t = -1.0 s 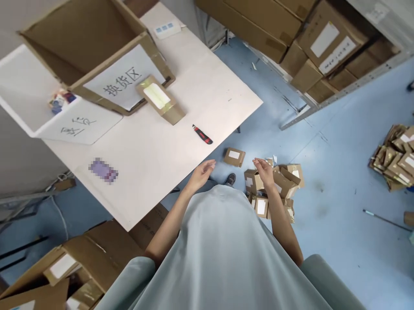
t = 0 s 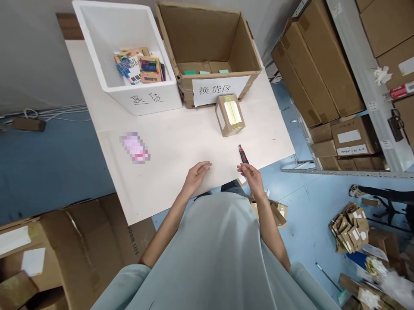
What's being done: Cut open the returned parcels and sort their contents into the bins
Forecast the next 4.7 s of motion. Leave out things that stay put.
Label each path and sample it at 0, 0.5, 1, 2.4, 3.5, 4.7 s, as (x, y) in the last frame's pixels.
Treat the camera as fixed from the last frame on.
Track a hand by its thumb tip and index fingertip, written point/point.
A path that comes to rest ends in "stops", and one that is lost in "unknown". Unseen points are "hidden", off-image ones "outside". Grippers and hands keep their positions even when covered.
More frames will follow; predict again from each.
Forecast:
small taped cardboard parcel: (230, 115) (230, 115) (229, 113) (218, 161) (219, 157) (219, 165)
left hand: (210, 165)/(210, 163) (193, 157)/(194, 158) (217, 150)/(213, 150) (207, 166)/(202, 165) (201, 166)/(200, 163) (203, 173)/(202, 169)
right hand: (242, 166)/(239, 165) (242, 145)/(241, 144) (223, 129)/(234, 120) (235, 153)/(231, 152) (239, 152)/(233, 151) (234, 159)/(231, 157)

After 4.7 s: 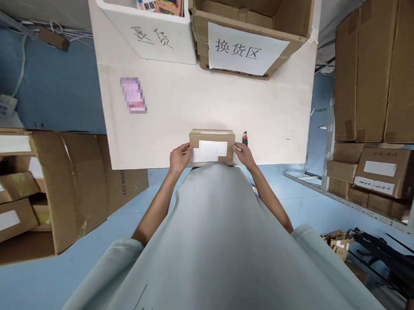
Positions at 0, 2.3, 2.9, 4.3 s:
small taped cardboard parcel: (212, 146) (202, 140) (217, 135) (210, 141)
right hand: (231, 146)/(229, 142) (213, 157)/(209, 150) (239, 133)/(237, 128) (243, 138)/(244, 136)

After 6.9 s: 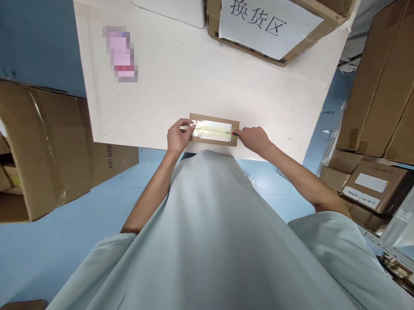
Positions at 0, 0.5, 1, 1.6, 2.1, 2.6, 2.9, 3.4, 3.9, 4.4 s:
small taped cardboard parcel: (214, 130) (212, 130) (208, 130) (195, 130) (220, 138) (230, 135) (230, 131) (233, 130) stops
red and black utility knife: (241, 134) (249, 136) (239, 139) (236, 138) (244, 128) (254, 135) (248, 131) (225, 142) (223, 143) (226, 150)
left hand: (195, 127)/(192, 124) (193, 124)/(190, 124) (190, 123)/(185, 124) (170, 118)/(167, 119) (207, 136)/(205, 138) (218, 127)/(216, 123) (220, 129)/(215, 126) (221, 128)/(216, 126) (220, 129)/(216, 127) (218, 133)/(216, 129)
right hand: (240, 135)/(236, 133) (249, 137)/(243, 136) (236, 138)/(231, 136) (233, 132)/(229, 135) (237, 128)/(232, 127) (243, 141)/(237, 131) (242, 134)/(239, 125) (225, 144)/(220, 142) (224, 146)/(224, 142) (228, 154)/(227, 151)

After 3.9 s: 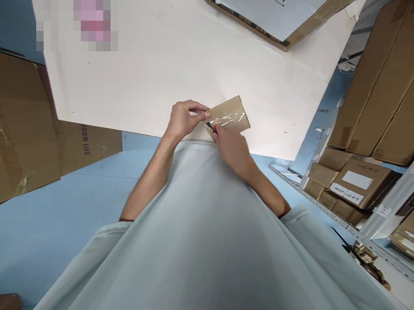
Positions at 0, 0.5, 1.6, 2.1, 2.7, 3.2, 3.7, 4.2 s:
small taped cardboard parcel: (227, 118) (227, 120) (226, 122) (227, 121) (226, 120) (224, 118) (227, 123) (213, 126)
red and black utility knife: (215, 131) (218, 139) (218, 138) (216, 137) (250, 132) (247, 124) (250, 139) (254, 133)
left hand: (212, 114)/(208, 112) (211, 119)/(208, 115) (211, 115)/(211, 112) (213, 113)/(211, 112) (244, 124)/(244, 124) (240, 124)/(244, 120) (235, 121)/(242, 122) (209, 132)/(213, 125)
right hand: (217, 133)/(216, 130) (220, 143)/(220, 140) (221, 141)/(216, 133) (221, 142)/(209, 136) (250, 134)/(247, 125) (248, 126)/(245, 120) (251, 143)/(251, 138) (251, 125)/(249, 128)

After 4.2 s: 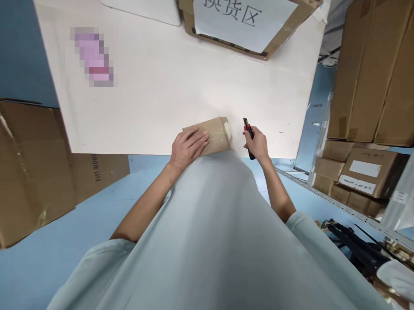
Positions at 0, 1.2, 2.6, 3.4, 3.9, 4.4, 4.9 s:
small taped cardboard parcel: (209, 137) (220, 134) (221, 131) (222, 129) (209, 129) (211, 131) (218, 131)
red and black utility knife: (249, 137) (227, 135) (227, 135) (257, 133) (242, 132) (239, 129) (237, 133)
left hand: (206, 142)/(209, 136) (204, 138)/(203, 129) (203, 137)/(201, 127) (205, 134)/(203, 124) (188, 134)/(182, 125) (191, 138)/(194, 130) (202, 119)/(201, 117)
right hand: (245, 130)/(244, 133) (226, 136)/(224, 135) (228, 134)/(223, 134) (255, 133)/(252, 131) (239, 131)/(234, 128) (234, 128)/(230, 128) (232, 134)/(228, 133)

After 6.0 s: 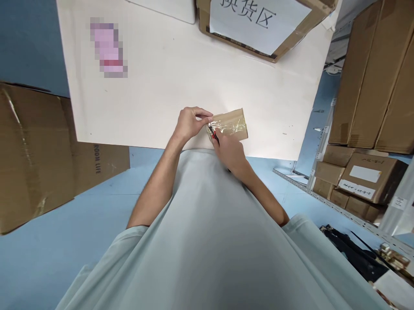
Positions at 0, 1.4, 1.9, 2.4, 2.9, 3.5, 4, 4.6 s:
red and black utility knife: (214, 135) (216, 136) (216, 143) (217, 146) (256, 138) (248, 128) (248, 136) (249, 138)
left hand: (212, 118)/(212, 116) (215, 119)/(212, 119) (213, 123)/(211, 123) (214, 122)/(211, 123) (242, 132)/(244, 127) (243, 131)/(245, 127) (239, 133)/(247, 130) (241, 136)/(247, 135)
right hand: (214, 139)/(213, 134) (216, 139)/(214, 128) (216, 145)/(212, 140) (221, 150)/(212, 141) (257, 140)/(251, 135) (249, 130)/(245, 130) (248, 141)/(247, 140) (248, 140)/(246, 140)

